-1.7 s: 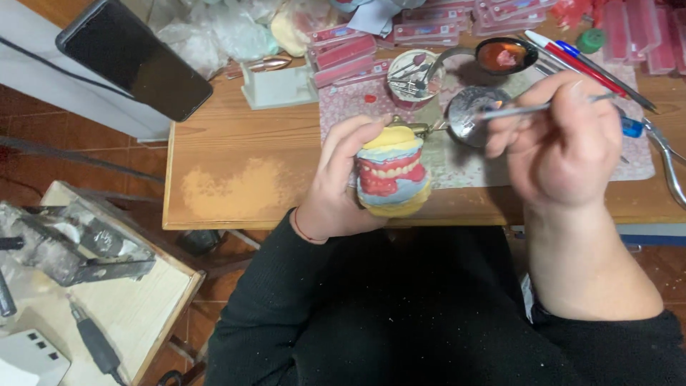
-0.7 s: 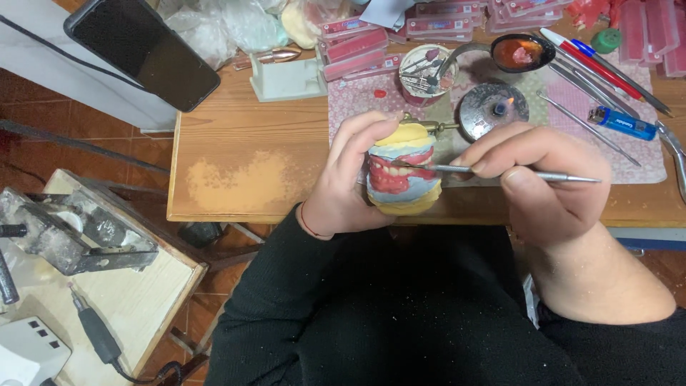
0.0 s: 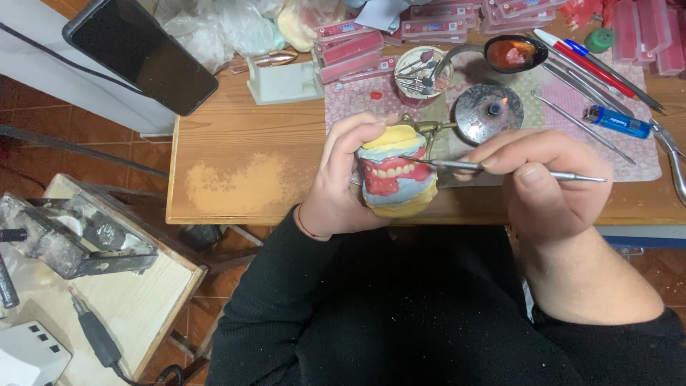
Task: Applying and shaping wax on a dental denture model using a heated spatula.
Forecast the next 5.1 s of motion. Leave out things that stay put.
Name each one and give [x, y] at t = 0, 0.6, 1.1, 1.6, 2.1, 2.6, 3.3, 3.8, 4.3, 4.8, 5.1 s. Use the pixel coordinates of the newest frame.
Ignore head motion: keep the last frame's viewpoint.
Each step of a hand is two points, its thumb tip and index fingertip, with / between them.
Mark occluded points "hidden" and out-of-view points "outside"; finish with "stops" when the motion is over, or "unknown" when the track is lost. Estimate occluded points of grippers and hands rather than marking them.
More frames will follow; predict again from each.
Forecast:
metal wax spatula: [504, 169] [611, 61] [601, 66] [485, 153] [495, 160] [501, 161] [565, 108] [571, 108] [570, 108] [604, 65] [593, 61]
left hand: [419, 200]/[378, 126] [417, 196]/[385, 124] [419, 195]/[374, 131] [422, 196]/[379, 129] [420, 194]/[371, 125] [418, 196]/[372, 127] [414, 191]/[373, 120] [416, 199]/[402, 132] [398, 193]/[385, 120] [402, 189]/[384, 105] [408, 185]/[386, 112]
right hand: [528, 170]/[499, 172] [643, 61]/[607, 68] [632, 64]/[593, 76] [514, 147]/[485, 156] [519, 159]/[492, 164] [519, 160]/[495, 164] [595, 93]/[569, 108] [600, 95]/[573, 111] [602, 95]/[574, 116] [636, 61]/[601, 73] [623, 50]/[591, 64]

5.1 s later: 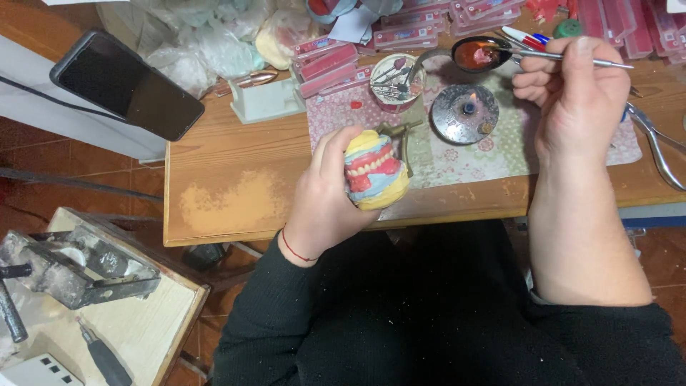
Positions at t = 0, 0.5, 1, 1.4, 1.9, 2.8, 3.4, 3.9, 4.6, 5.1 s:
denture model on articulator: [375, 168] [388, 181] [386, 185] [387, 185] [386, 185] [380, 180] [378, 179] [377, 181] [375, 184] [371, 183]
metal wax spatula: [557, 57] [524, 115] [479, 152] [479, 161] [470, 168] [569, 81] [562, 55] [473, 143] [471, 156] [476, 175]
left hand: [389, 193]/[357, 126] [404, 210]/[373, 138] [397, 221]/[374, 140] [397, 221]/[374, 141] [396, 221]/[373, 139] [398, 216]/[364, 138] [405, 210]/[354, 135] [403, 218]/[354, 138] [401, 221]/[348, 141] [401, 221]/[344, 142]
right hand: [583, 45]/[556, 60] [564, 91]/[528, 119] [493, 141]/[473, 155] [491, 150]/[474, 161] [481, 162]/[466, 169] [577, 79]/[544, 91] [593, 49]/[561, 65] [507, 128]/[475, 144] [498, 149]/[475, 160] [501, 178]/[473, 174]

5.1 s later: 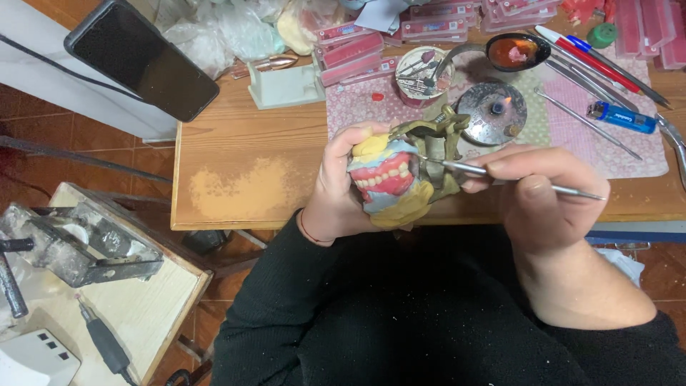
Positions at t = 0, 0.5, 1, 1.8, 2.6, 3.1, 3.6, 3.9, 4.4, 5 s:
denture model on articulator: [390, 177] [388, 176] [386, 173] [388, 166] [411, 168] [419, 169] [426, 167] stops
metal wax spatula: [506, 176] [498, 182] [497, 175] [597, 67] [574, 114] [531, 149] [537, 173] [632, 114] [599, 69] [536, 148]
left hand: [417, 217]/[367, 131] [415, 210]/[361, 129] [414, 207]/[359, 127] [415, 189]/[363, 120] [431, 184]/[394, 153] [435, 211]/[423, 113] [434, 224]/[431, 113] [435, 220]/[430, 114] [449, 216]/[426, 122] [443, 220]/[426, 120]
right hand: [535, 180]/[501, 175] [519, 192]/[489, 176] [518, 186]/[483, 167] [632, 59]/[596, 71] [609, 107]/[581, 118] [569, 135]/[530, 150] [565, 171]/[542, 171] [661, 114]/[611, 114] [621, 64]/[591, 65] [576, 140]/[536, 151]

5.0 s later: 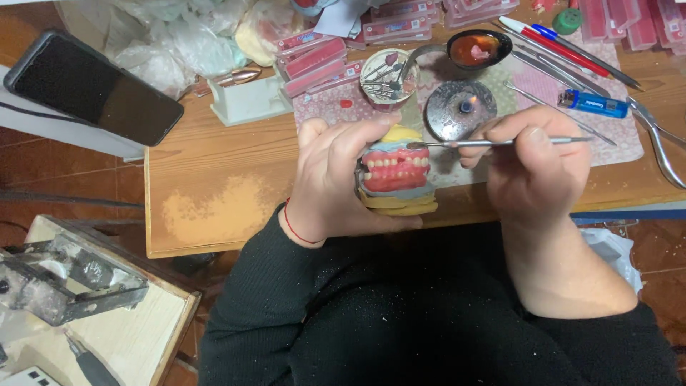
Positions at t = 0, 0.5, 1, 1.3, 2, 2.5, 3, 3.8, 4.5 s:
denture model on articulator: [397, 170] [394, 170] [394, 171] [394, 170] [390, 170] [387, 172] [384, 172] stops
metal wax spatula: [501, 143] [495, 157] [508, 172] [520, 169] [560, 60] [499, 146] stops
left hand: [416, 222]/[384, 126] [416, 222]/[379, 124] [417, 217]/[368, 133] [417, 219]/[365, 134] [416, 219]/[367, 131] [410, 225]/[362, 131] stops
right hand: [537, 132]/[502, 145] [520, 156]/[494, 159] [535, 169]/[508, 169] [539, 164]/[511, 165] [590, 53]/[555, 63] [538, 140]/[498, 148] [561, 138]/[515, 150] [535, 154]/[502, 151] [552, 147]/[509, 149]

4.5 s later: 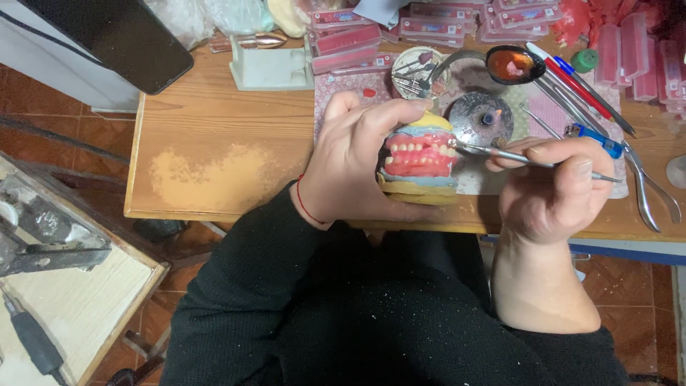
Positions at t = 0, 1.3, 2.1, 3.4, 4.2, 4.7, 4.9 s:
metal wax spatula: [531, 161] [583, 86] [511, 139] [525, 140] [596, 82] [594, 91] [548, 142]
right hand: [581, 166]/[532, 163] [619, 85]/[585, 88] [553, 130]/[515, 141] [576, 136]/[534, 150] [647, 82]/[606, 88] [634, 93]/[592, 98] [594, 136]/[549, 141]

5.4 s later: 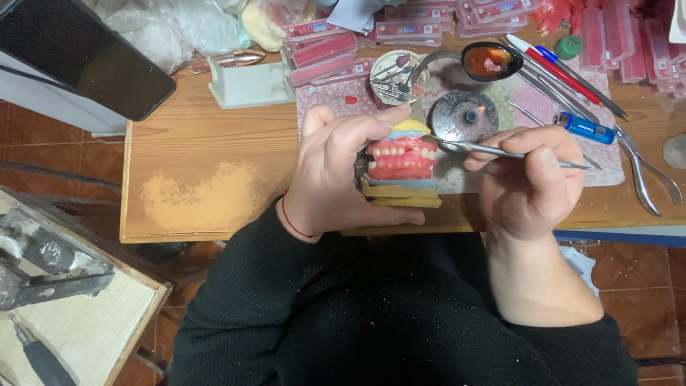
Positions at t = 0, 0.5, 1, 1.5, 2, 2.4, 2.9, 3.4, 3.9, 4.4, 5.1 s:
denture model on articulator: [402, 162] [402, 163] [402, 164] [399, 164] [397, 164] [397, 164] [397, 165] [396, 166] [397, 165] [402, 160] [418, 181]
metal wax spatula: [508, 153] [500, 156] [512, 159] [508, 158] [511, 156] [500, 156] [508, 158] [505, 154] [506, 150] [580, 100] [591, 98]
left hand: [419, 220]/[383, 130] [420, 221]/[384, 130] [421, 221]/[381, 132] [417, 222]/[377, 135] [418, 223]/[372, 138] [419, 220]/[373, 138] [418, 220]/[371, 138] [418, 220]/[369, 140] [420, 221]/[368, 140] [421, 210]/[392, 133] [423, 220]/[430, 163]
right hand: [544, 153]/[507, 155] [535, 156]/[503, 157] [544, 160]/[513, 160] [546, 159]/[508, 161] [557, 158]/[518, 161] [548, 151]/[506, 157] [562, 157]/[519, 160] [557, 146]/[519, 157] [552, 141]/[515, 154] [604, 95]/[581, 103] [627, 101]/[595, 107]

